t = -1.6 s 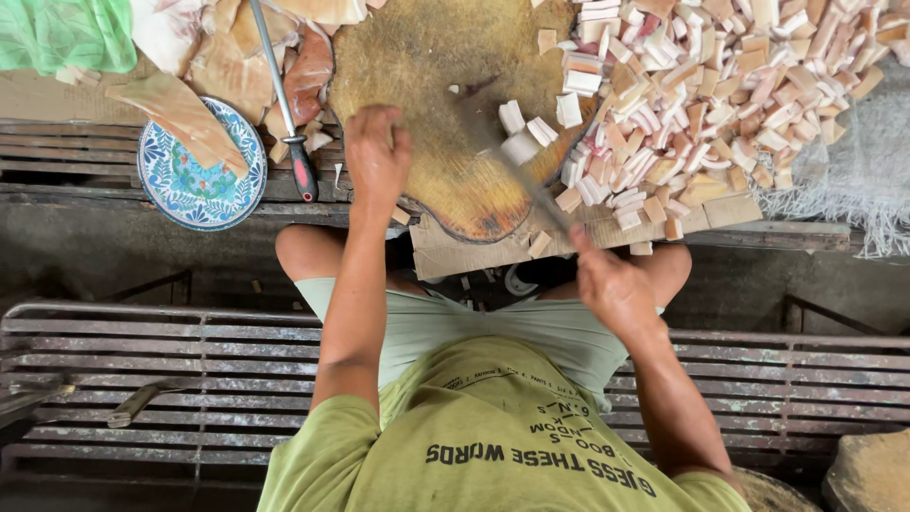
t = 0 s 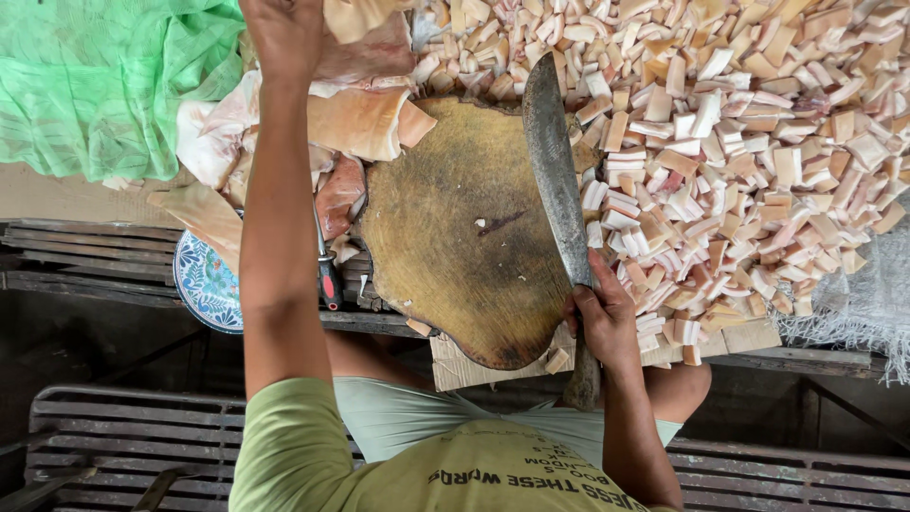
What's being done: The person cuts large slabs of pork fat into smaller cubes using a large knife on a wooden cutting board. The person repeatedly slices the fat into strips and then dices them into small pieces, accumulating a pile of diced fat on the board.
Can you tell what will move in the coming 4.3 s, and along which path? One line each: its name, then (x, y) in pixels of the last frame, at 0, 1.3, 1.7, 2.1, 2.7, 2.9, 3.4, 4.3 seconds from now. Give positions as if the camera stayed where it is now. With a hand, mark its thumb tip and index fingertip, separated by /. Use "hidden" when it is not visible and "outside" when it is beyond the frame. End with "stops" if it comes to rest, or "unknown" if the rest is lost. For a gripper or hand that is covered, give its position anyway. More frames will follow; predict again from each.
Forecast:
large machete-like knife: (564, 220) (616, 272) (577, 279) (520, 298) (528, 326) (540, 313) (515, 312) (528, 302)
large pink-stained slab of pork fat: hidden (517, 241) (488, 263) (481, 259) (486, 268) (482, 269) (481, 289) (398, 286)
left hand: outside (513, 182)/(498, 157) (438, 278)/(424, 253) (451, 282)/(430, 256) (470, 298)/(436, 253) (462, 307)/(438, 264) (463, 336)/(434, 292) (395, 302)/(384, 252)
right hand: (581, 292)/(588, 251) (618, 340)/(634, 299) (592, 363)/(605, 324) (556, 381)/(556, 346) (584, 397)/(588, 366) (585, 407)/(584, 368) (553, 387)/(547, 349) (560, 378)/(564, 340)

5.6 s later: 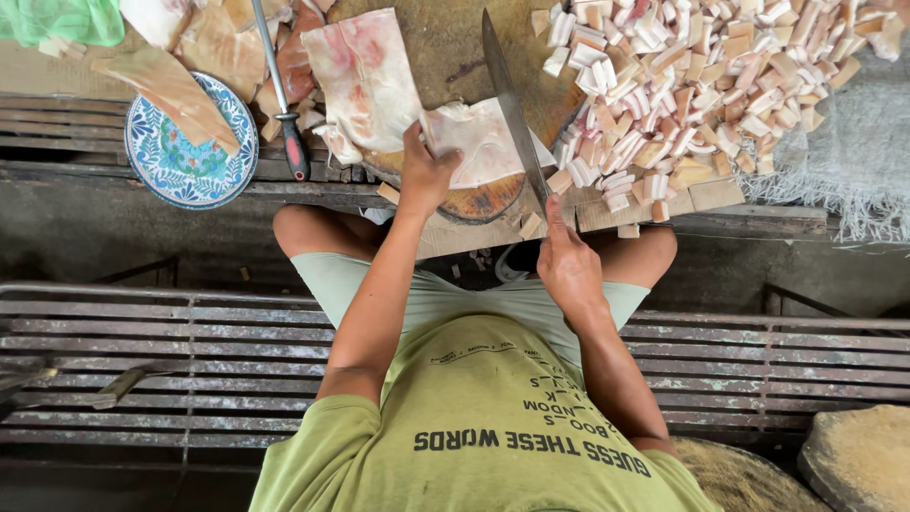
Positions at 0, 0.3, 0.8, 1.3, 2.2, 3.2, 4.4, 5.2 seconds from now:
large machete-like knife: (525, 145) (610, 130) (523, 150) (537, 125) (627, 117) (498, 151) (507, 140) (602, 148)
rectangular strip of pork fat: hidden hidden hidden hidden hidden (520, 115) (520, 115) (543, 140)
left hand: (458, 153)/(425, 123) (456, 161)/(416, 132) (451, 164)/(433, 131) (464, 141)/(442, 117) (475, 153)/(459, 131) (477, 179)/(461, 167) (492, 150)/(477, 122) (488, 180)/(568, 99)
right hand: (551, 242)/(557, 194) (609, 229)/(631, 193) (558, 234)/(558, 187) (561, 208)/(562, 163) (594, 212)/(624, 185) (530, 236)/(528, 193) (530, 190)/(533, 143) (597, 220)/(620, 175)

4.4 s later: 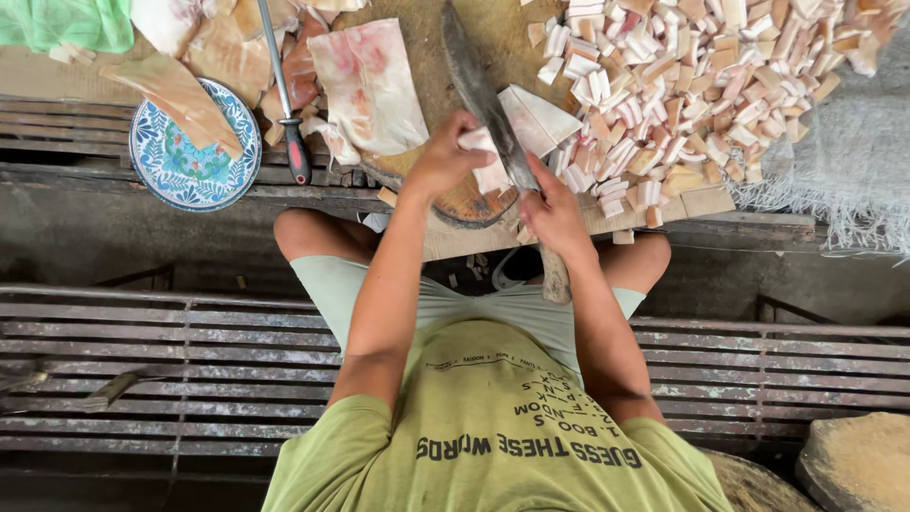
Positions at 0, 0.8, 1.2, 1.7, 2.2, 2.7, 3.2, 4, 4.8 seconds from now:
large machete-like knife: (506, 145) (599, 153) (603, 156) (594, 155) (582, 156) (582, 156) (569, 157) (595, 157) (555, 132)
triangular piece of pork fat: (550, 118) (558, 115) (563, 113) (499, 79) (485, 13) stops
rectangular strip of pork fat: (526, 125) (542, 145) (515, 112) (474, 63) (424, 3) stops
pinkish strips of pork fat: hidden hidden hidden (455, 91) (414, 29) stops
small white scrap of pork fat: hidden hidden (521, 159) (521, 159) (521, 159) (470, 50) (457, 63) (536, 65) (521, 111)
left hand: (492, 155)/(477, 128) (488, 184)/(565, 106) (504, 177)/(544, 101) (475, 94)/(479, 66) (528, 173)/(523, 115) (467, 76)/(475, 46) (392, 104)/(360, 78) (527, 61)/(529, 51) (511, 107)/(508, 97)
right hand: (530, 194)/(532, 148) (595, 223)/(616, 179) (598, 224)/(620, 181) (592, 220)/(613, 177) (583, 221)/(602, 175) (582, 223)/(601, 179) (574, 221)/(590, 174) (591, 229)/(613, 185) (576, 217)/(582, 174)

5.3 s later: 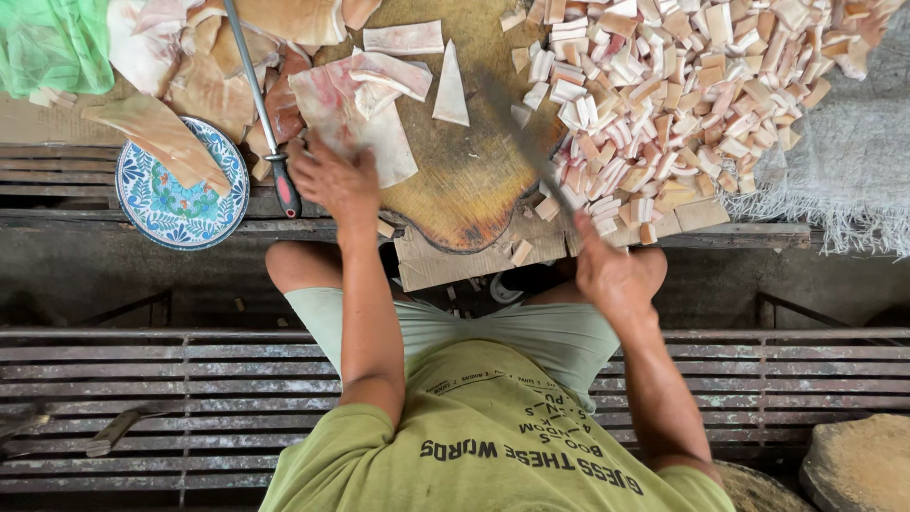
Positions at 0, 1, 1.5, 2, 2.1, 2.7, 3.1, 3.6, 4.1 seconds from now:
large machete-like knife: (540, 164) (519, 205) (481, 164) (559, 165) (546, 164) (546, 147) (518, 155) (546, 149) (513, 164)
large pink-stained slab of pork fat: (353, 122) (327, 81) (375, 133) (467, 160) (469, 161) (480, 158) (470, 165) (497, 159) (489, 156)
left hand: (371, 152)/(312, 129) (297, 46)/(291, 41) (352, 101)/(337, 81) (434, 150)/(420, 126) (439, 148)/(424, 116) (451, 141)/(438, 111) (449, 142)/(440, 115) (477, 136)/(460, 111) (454, 164)/(431, 135)
right hand: (590, 248)/(586, 211) (538, 256)/(542, 213) (503, 228)/(506, 180) (572, 252)/(584, 211) (565, 251)/(574, 209) (579, 244)/(583, 201) (551, 255)/(557, 207) (564, 237)/(572, 192) (548, 252)/(548, 207)

